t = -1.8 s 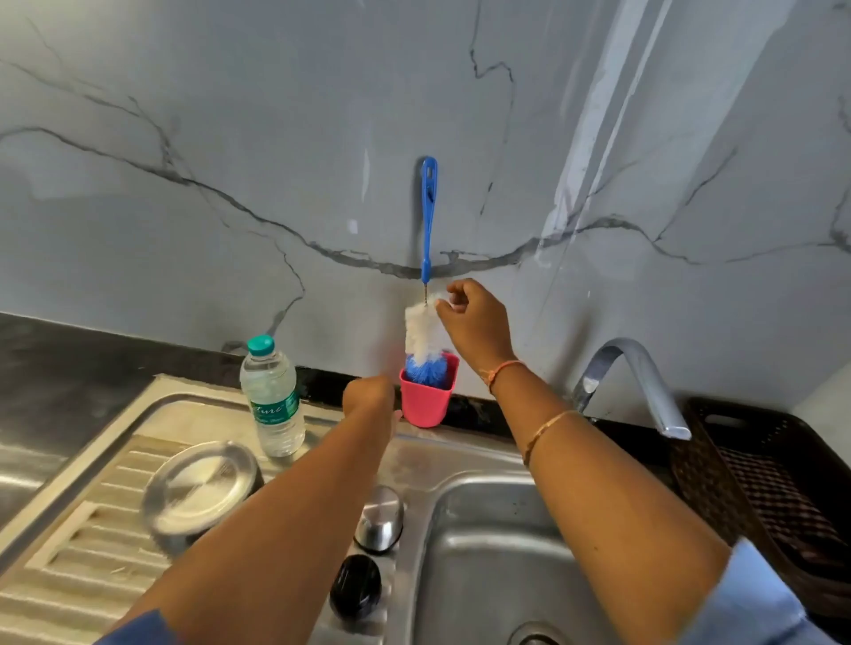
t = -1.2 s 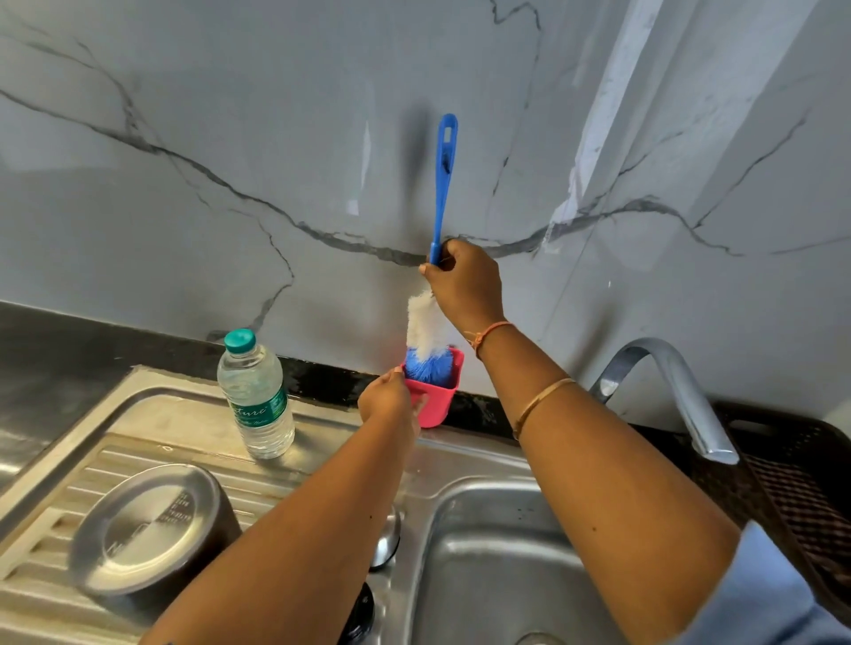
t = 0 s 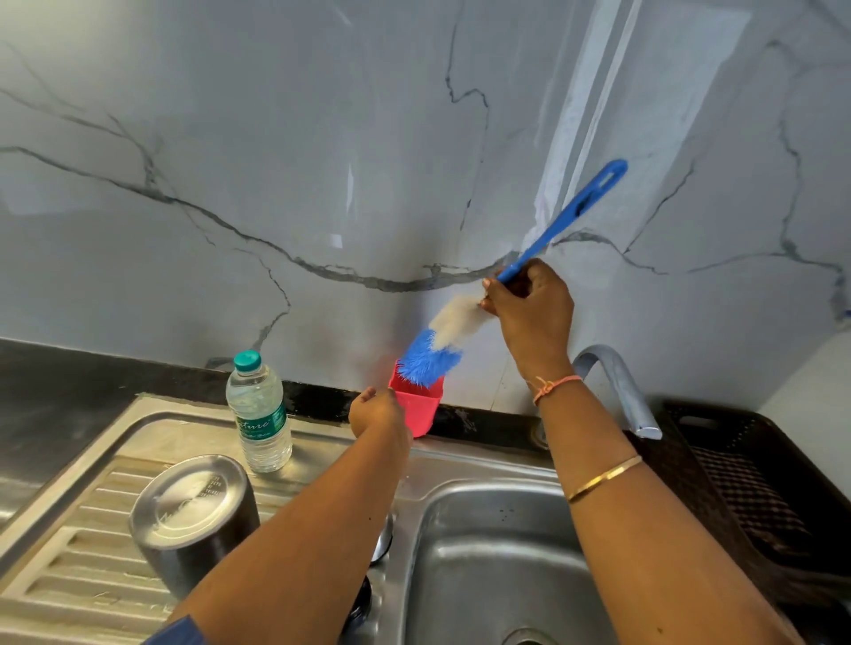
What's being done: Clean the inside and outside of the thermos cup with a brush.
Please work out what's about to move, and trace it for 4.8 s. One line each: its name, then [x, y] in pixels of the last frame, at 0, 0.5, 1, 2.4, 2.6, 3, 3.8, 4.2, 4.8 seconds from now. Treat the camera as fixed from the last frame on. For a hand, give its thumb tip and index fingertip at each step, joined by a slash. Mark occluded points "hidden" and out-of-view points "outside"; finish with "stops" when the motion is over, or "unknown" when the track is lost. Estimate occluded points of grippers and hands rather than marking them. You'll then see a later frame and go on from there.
blue and white bottle brush: [465, 314] [470, 344] [461, 357] [463, 371] [479, 381] [728, 361] outside outside outside
stainless steel thermos: [197, 524] [197, 524] [197, 524] [185, 493] [254, 481] [387, 428] [459, 396] [435, 408] [443, 418]
left hand: [388, 398]/[377, 388] [407, 430]/[387, 414] [385, 508]/[389, 459] [140, 465]/[201, 489] [226, 445]/[274, 467] [368, 400]/[406, 436] [443, 366]/[450, 390] [456, 373]/[451, 409] [462, 376]/[466, 409]
right hand: [487, 277]/[497, 274] [495, 319]/[503, 318] [489, 332]/[492, 326] [488, 363]/[492, 354] [522, 358]/[532, 359] [834, 264]/outside outside outside outside

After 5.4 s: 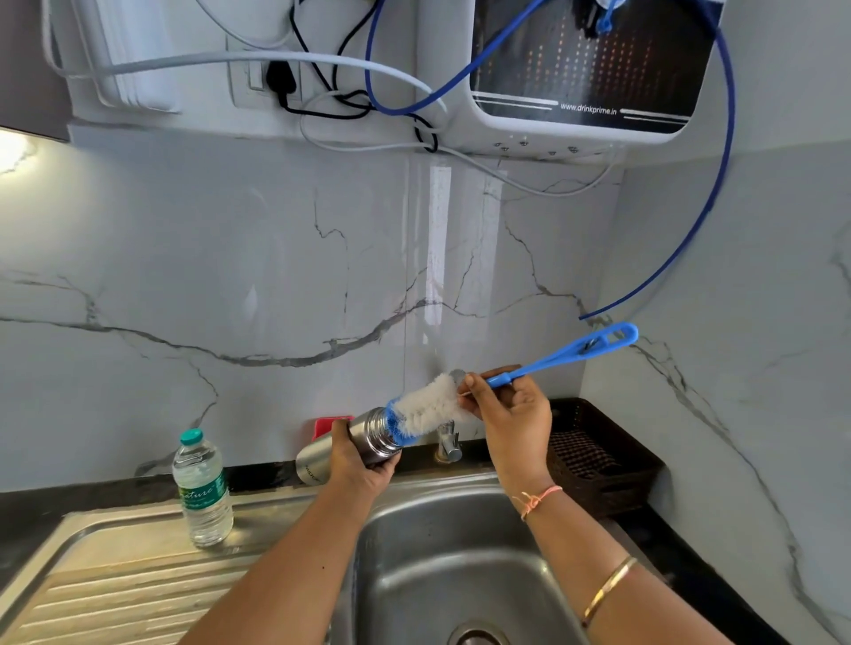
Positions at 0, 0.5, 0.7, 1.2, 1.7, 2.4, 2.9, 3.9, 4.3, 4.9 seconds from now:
blue and white bottle brush: [443, 399] [423, 432] [420, 460] [436, 464] [425, 463] [412, 491] [418, 490] [408, 484] [414, 503] [416, 486]
stainless steel thermos: [346, 446] [335, 443] [341, 417] [350, 412] [357, 411] [354, 426] [348, 427] [335, 437] [338, 453] [341, 440]
left hand: [361, 408]/[372, 430] [349, 410]/[358, 428] [358, 393]/[356, 414] [381, 392]/[343, 409] [387, 394]/[349, 403] [383, 410]/[354, 418] [374, 412]/[339, 424] [362, 417]/[321, 437] [362, 426]/[344, 447] [367, 418]/[325, 439]
right hand: [472, 380]/[477, 378] [444, 448]/[438, 406] [488, 429]/[462, 438] [455, 491]/[450, 479] [434, 519]/[444, 490] [414, 481]/[408, 501] [418, 498]/[420, 500] [445, 541]/[436, 493] [411, 508]/[420, 507] [437, 501]/[429, 477]

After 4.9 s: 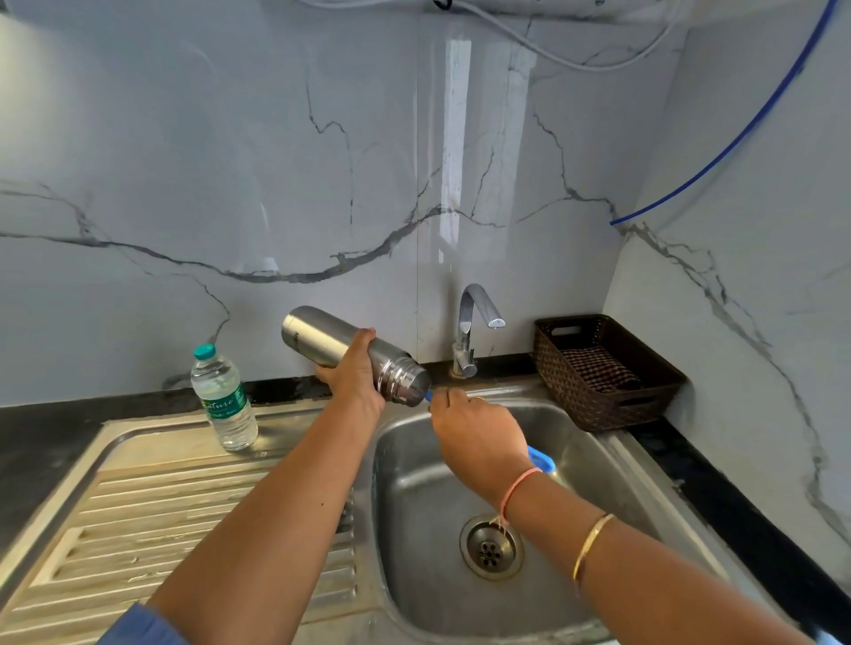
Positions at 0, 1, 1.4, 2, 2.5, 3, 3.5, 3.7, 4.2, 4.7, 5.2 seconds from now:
blue and white bottle brush: [429, 398] [535, 465] [424, 412] [405, 398] [416, 390] [418, 393] [446, 397] [448, 410] [454, 410] [451, 415] [442, 417]
stainless steel thermos: [352, 354] [348, 358] [349, 345] [341, 345] [343, 352] [355, 344] [378, 343] [386, 351] [393, 351] [384, 352] [374, 351]
left hand: [378, 331]/[337, 354] [378, 337]/[330, 357] [377, 326]/[340, 343] [371, 326]/[324, 340] [368, 332]/[338, 349] [381, 325]/[344, 341] [410, 326]/[368, 335] [415, 334]/[380, 344] [424, 338]/[381, 345] [413, 339]/[375, 346] [401, 329]/[360, 343]
right hand: [451, 411]/[443, 389] [445, 429]/[436, 390] [417, 415]/[427, 416] [429, 427]/[426, 396] [433, 431]/[443, 408] [436, 432]/[443, 396] [451, 454]/[465, 421] [449, 416]/[445, 430] [465, 421]/[462, 427] [458, 426]/[460, 446] [461, 433]/[456, 439]

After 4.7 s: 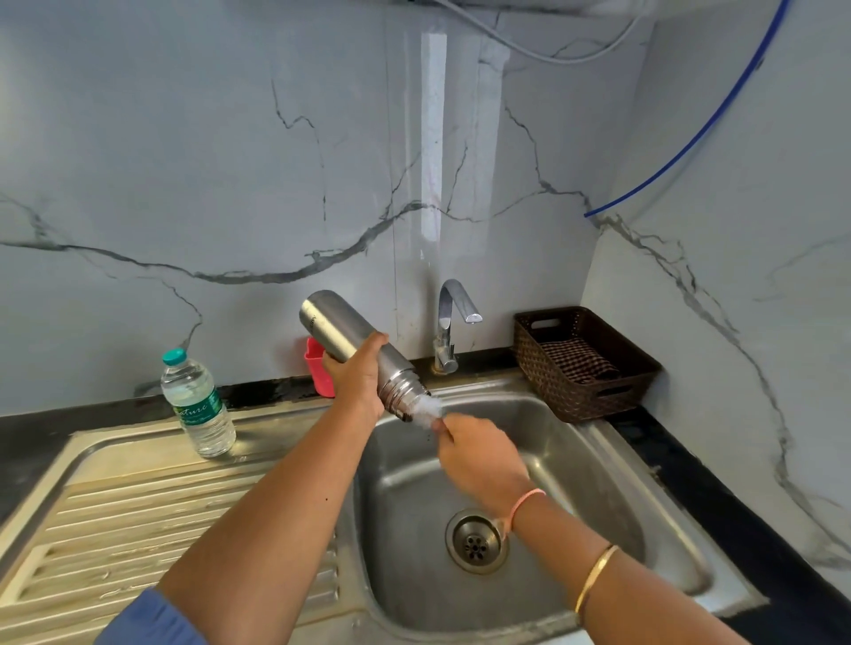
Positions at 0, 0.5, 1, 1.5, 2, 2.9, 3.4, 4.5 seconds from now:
blue and white bottle brush: [428, 412] [419, 414] [422, 416] [432, 420] [428, 424] [416, 419] [408, 406] [455, 468]
stainless steel thermos: [360, 351] [350, 350] [339, 343] [326, 347] [332, 345] [350, 356] stops
left hand: [389, 336]/[351, 345] [377, 327]/[337, 342] [366, 329]/[331, 341] [354, 329]/[313, 347] [356, 331]/[324, 345] [376, 338]/[338, 352] [374, 337]/[337, 349] [372, 340]/[365, 350]
right hand: [435, 423]/[438, 443] [438, 429]/[434, 436] [442, 447]/[434, 427] [438, 436]/[451, 421] [433, 402]/[444, 433] [424, 429]/[430, 397] [418, 417]/[426, 377] [408, 419]/[404, 440]

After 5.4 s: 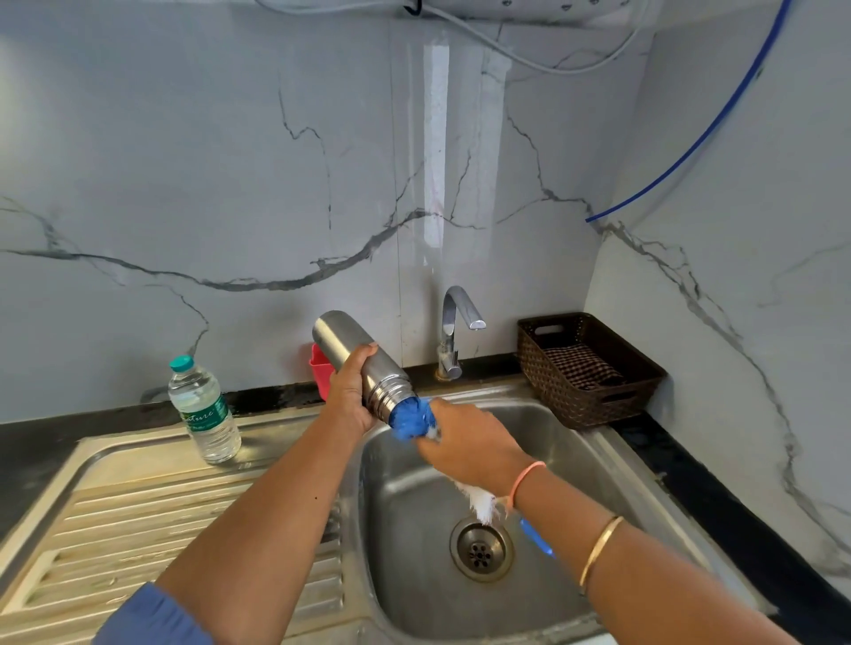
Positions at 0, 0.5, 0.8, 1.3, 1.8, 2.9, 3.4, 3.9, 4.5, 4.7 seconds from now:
blue and white bottle brush: [481, 500] [477, 479] [473, 486] [492, 496] [533, 496] [480, 464] [367, 344] [386, 321] [393, 314] [406, 315]
stainless steel thermos: [362, 364] [366, 352] [362, 354] [370, 362] [334, 355] [334, 391] [273, 383] [252, 369] [259, 365] [261, 363]
left hand: [386, 349]/[374, 362] [390, 338]/[373, 348] [387, 339]/[352, 347] [396, 349]/[368, 357] [356, 330]/[344, 347] [350, 432]/[336, 403] [301, 412]/[247, 387] [250, 383]/[259, 388] [263, 372]/[270, 381] [279, 373]/[286, 381]
right hand: [412, 432]/[425, 420] [426, 421]/[421, 436] [405, 444]/[444, 394] [434, 427]/[442, 441] [456, 432]/[459, 435] [424, 414]/[446, 387] [380, 359]/[376, 333] [359, 333]/[353, 332] [359, 320]/[353, 320] [359, 314]/[356, 311]

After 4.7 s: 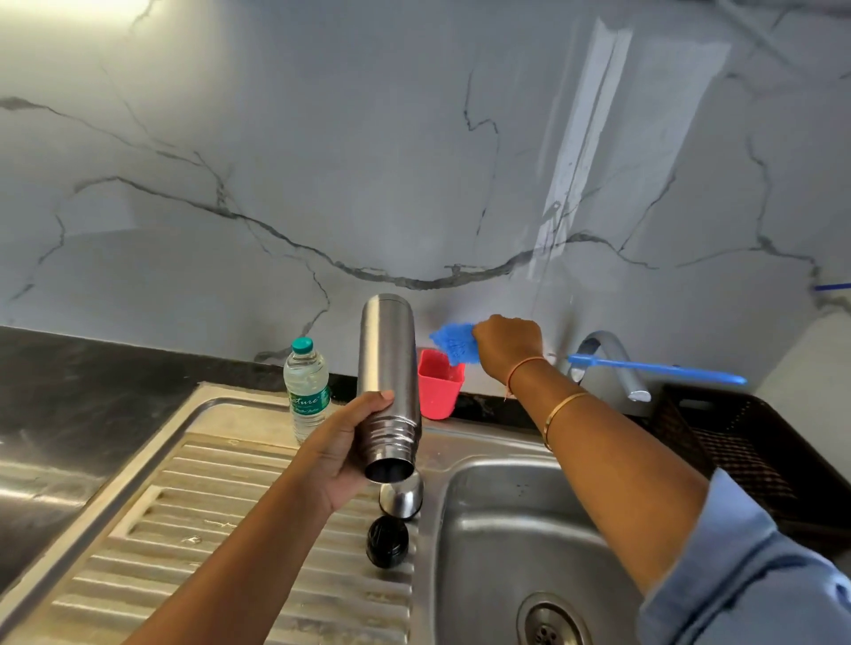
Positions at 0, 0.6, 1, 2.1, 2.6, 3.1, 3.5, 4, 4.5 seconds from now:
blue and white bottle brush: [543, 354] [480, 329] [485, 339] [547, 430] [539, 431] [546, 439] [562, 463] [582, 483] [595, 488]
stainless steel thermos: [388, 382] [384, 392] [392, 379] [387, 312] [395, 329] [419, 329] [456, 357] [480, 346] [495, 362]
left hand: [408, 403]/[406, 405] [410, 428]/[407, 405] [415, 390]/[419, 386] [463, 316]/[425, 320] [453, 327]/[410, 346] [461, 339]/[440, 345] [480, 347]/[478, 361] [464, 340]/[492, 348] [500, 339]/[520, 363]
right hand: [489, 340]/[484, 334] [497, 341]/[487, 315] [502, 359]/[495, 338] [551, 450]/[546, 376] [544, 447]/[539, 382] [553, 454]/[548, 394] [557, 480]/[553, 418] [575, 489]/[570, 429] [589, 504]/[594, 428]

